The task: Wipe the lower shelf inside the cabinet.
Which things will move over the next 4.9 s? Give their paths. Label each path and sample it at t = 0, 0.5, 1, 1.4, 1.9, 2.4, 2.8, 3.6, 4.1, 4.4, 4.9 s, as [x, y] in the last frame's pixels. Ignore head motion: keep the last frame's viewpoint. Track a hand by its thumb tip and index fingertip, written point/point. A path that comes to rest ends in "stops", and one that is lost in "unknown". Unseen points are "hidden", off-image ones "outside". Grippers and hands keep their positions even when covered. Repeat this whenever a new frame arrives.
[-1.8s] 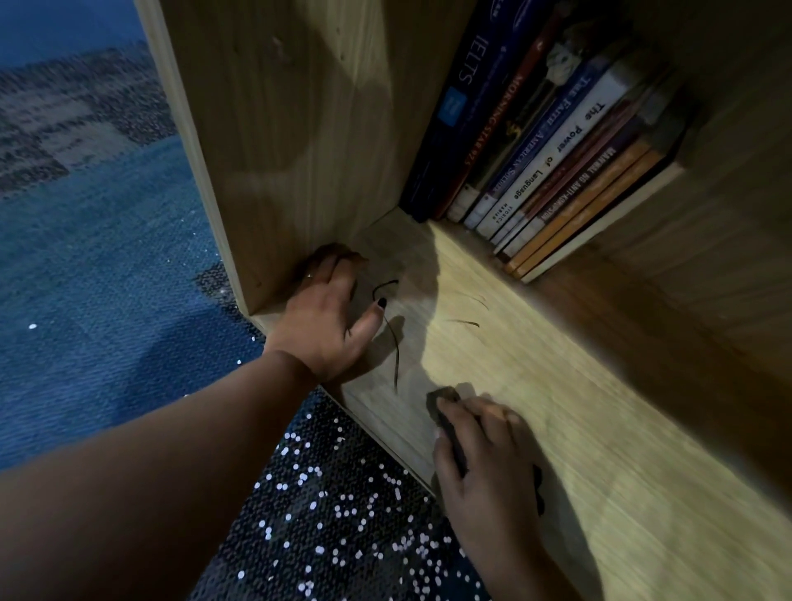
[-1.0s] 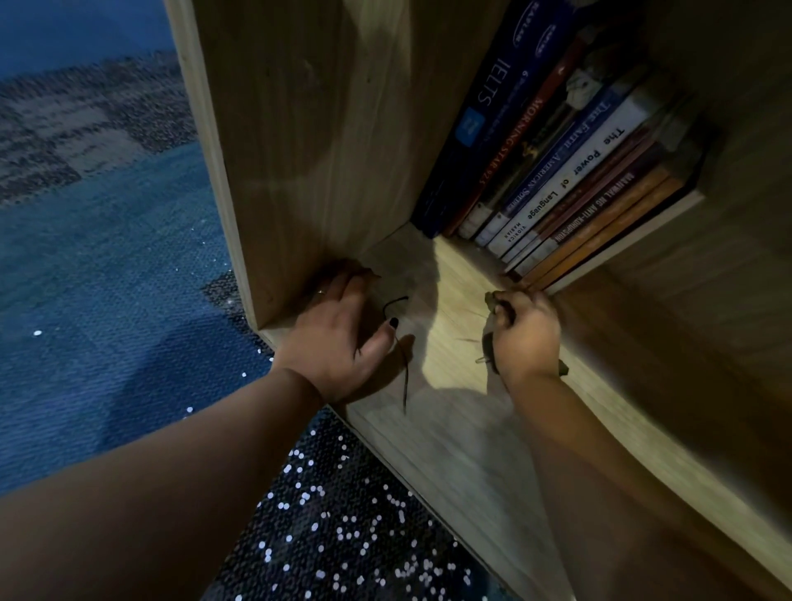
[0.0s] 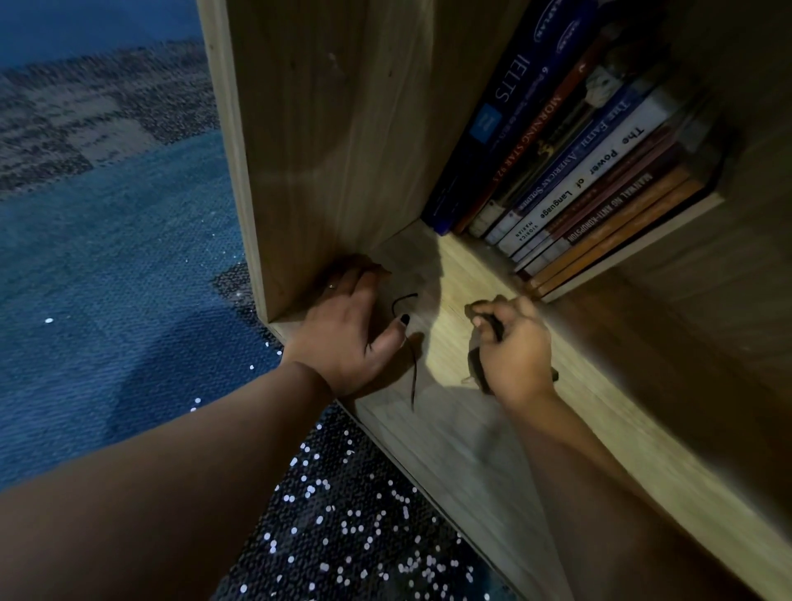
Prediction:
olive-brown cleaning cloth: [495, 347] [495, 355] [489, 391] [492, 339] [469, 452] [453, 442] [445, 386] [434, 348] [426, 354] [424, 335] [431, 329]
left hand: [405, 319]/[382, 272] [404, 319]/[379, 273] [403, 318]/[382, 273] [401, 315]/[373, 267] [393, 313]/[375, 272] [393, 312]/[375, 278] [394, 312]/[376, 278] [387, 309]/[372, 273] [382, 309]/[375, 283] [384, 307]/[362, 271] [381, 309]/[361, 273]
right hand: [483, 319]/[473, 308] [481, 326]/[472, 311] [468, 365]/[457, 350] [482, 310]/[471, 298] [434, 426]/[425, 412] [417, 412]/[406, 397] [418, 353]/[408, 341] [410, 319]/[399, 310] [401, 326]/[392, 318] [404, 305]/[395, 296] [414, 296]/[408, 288]

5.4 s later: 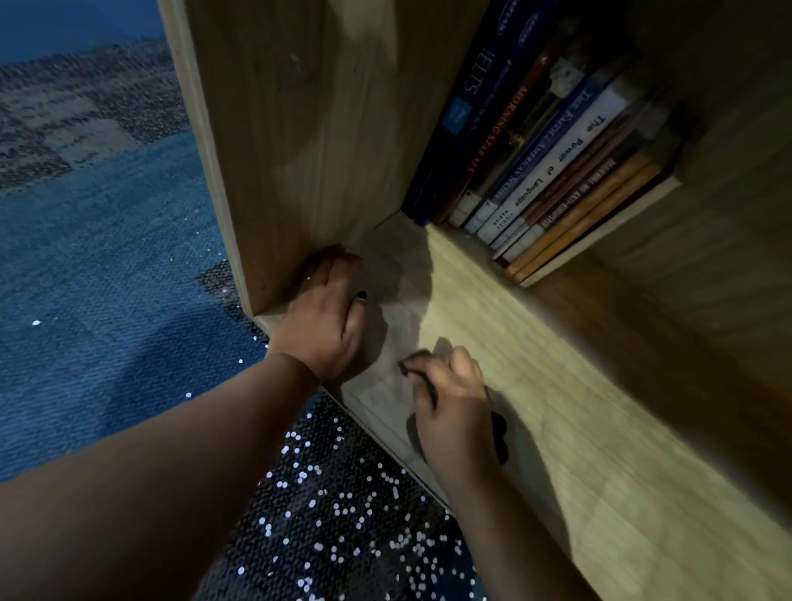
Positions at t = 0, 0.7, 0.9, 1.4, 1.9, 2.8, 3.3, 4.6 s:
olive-brown cleaning cloth: [445, 406] [497, 484] outside outside outside outside [702, 554] outside
left hand: [366, 297]/[349, 265] [404, 528]/[402, 517] [560, 592]/[563, 568] outside outside [611, 538]/[593, 474] [611, 529]/[588, 466] [614, 522]/[592, 461]
right hand: [418, 378]/[408, 367] [499, 435]/[509, 429] [650, 555]/[672, 562] outside outside outside [687, 542]/[684, 512] [755, 600]/[767, 558]

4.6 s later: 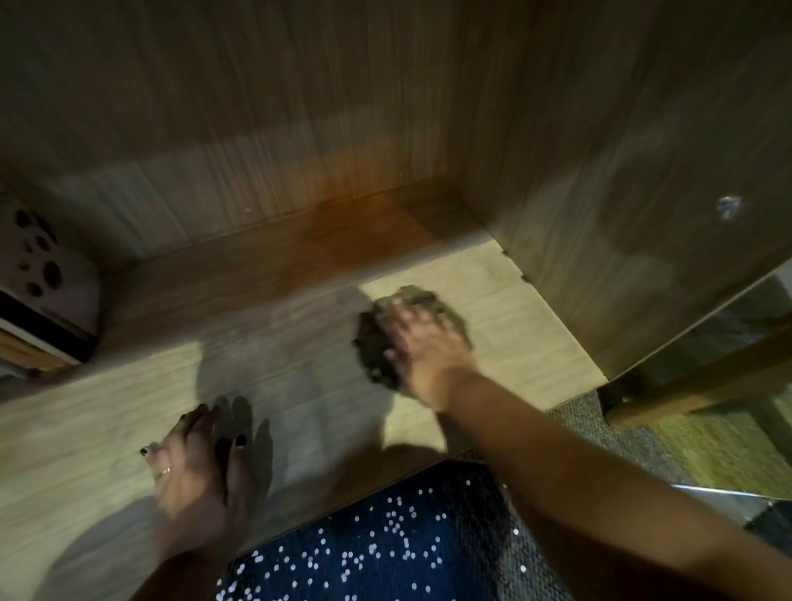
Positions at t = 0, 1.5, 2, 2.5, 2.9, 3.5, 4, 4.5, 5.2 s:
olive-brown cleaning cloth: [408, 338] [404, 417] [179, 436] [5, 484] [359, 351] [74, 447] [22, 600] outside outside
left hand: [240, 446]/[218, 417] outside outside outside outside outside outside outside outside
right hand: [388, 347]/[380, 313] [381, 434]/[386, 380] [152, 459]/[153, 404] outside [325, 381]/[362, 348] [51, 473]/[26, 440] outside outside outside

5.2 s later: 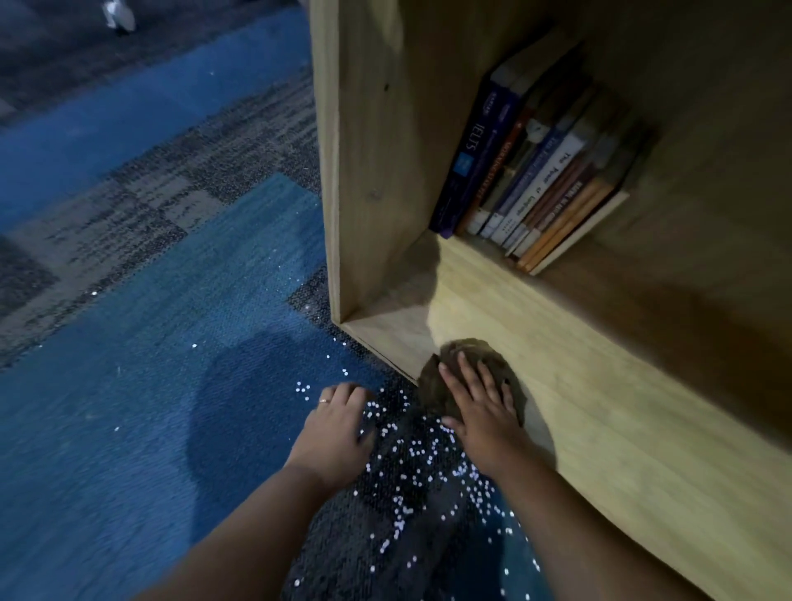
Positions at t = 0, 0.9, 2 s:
olive-brown cleaning cloth: [470, 387] outside hidden
left hand: [375, 422]/[373, 393] outside unknown
right hand: [441, 417]/[445, 362] outside unknown

